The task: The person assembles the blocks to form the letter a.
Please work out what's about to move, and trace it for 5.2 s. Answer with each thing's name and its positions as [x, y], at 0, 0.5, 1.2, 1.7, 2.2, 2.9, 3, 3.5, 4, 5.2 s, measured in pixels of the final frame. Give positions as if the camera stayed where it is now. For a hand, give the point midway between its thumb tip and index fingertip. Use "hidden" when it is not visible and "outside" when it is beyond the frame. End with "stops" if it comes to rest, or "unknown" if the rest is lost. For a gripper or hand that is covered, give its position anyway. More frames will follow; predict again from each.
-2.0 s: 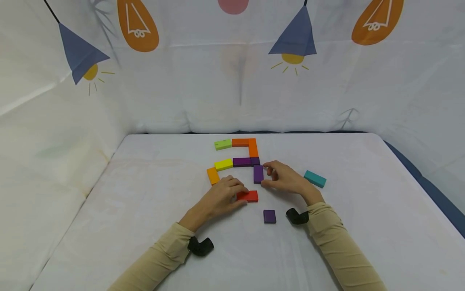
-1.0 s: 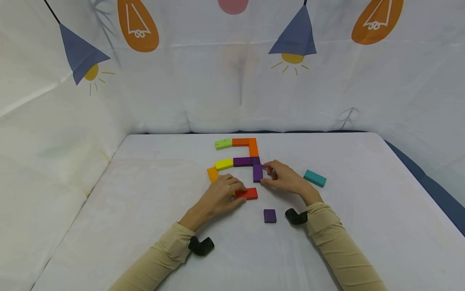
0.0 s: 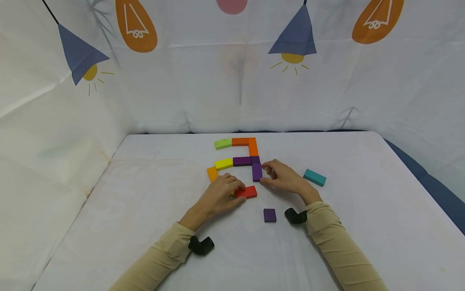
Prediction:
left hand: [246, 196] [236, 190] [223, 192] [222, 193] [222, 194] [221, 194] [221, 194] [220, 194] [234, 190] [244, 192]
right hand: [263, 176] [267, 173] [267, 198] [255, 191] [251, 190] [248, 188] [248, 188] [252, 189] [261, 203] [269, 218]

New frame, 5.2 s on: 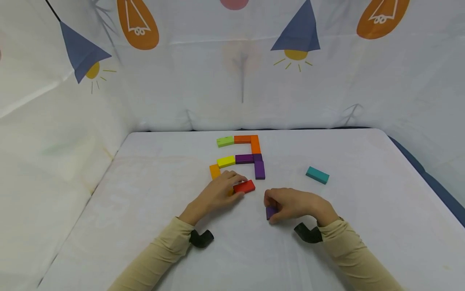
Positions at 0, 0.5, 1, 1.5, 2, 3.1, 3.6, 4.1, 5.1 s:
small purple square block: [271, 213] [271, 214] [270, 214] [268, 208] [266, 199] [263, 187] stops
right hand: [271, 217] [272, 219] [271, 218] [268, 212] [266, 202] [262, 189] [260, 188] [261, 188] [281, 173]

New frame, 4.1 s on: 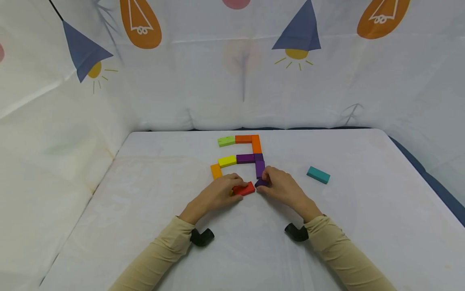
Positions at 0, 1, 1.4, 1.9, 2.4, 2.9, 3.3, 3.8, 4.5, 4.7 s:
left hand: [246, 194] [248, 192] [248, 192] [244, 193] [227, 193] [225, 196] [225, 195] [225, 195] [227, 191] [222, 175]
right hand: [263, 187] [283, 172] [283, 173] [295, 170] [308, 169] [316, 167] [319, 171] [318, 176] [316, 180] [315, 181]

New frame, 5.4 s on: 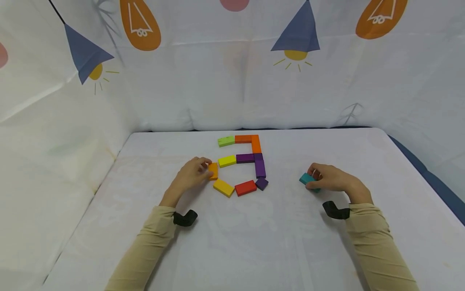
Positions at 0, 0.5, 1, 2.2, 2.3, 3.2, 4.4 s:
teal rectangular block: [310, 181] [309, 180] [308, 180] [297, 188] [296, 189] [291, 190] [281, 192]
left hand: [212, 170] [212, 171] [217, 175] [222, 187] [222, 187] [218, 183] [218, 182]
right hand: [310, 183] [309, 183] [308, 182] [297, 190] [296, 191] [292, 192] [282, 193]

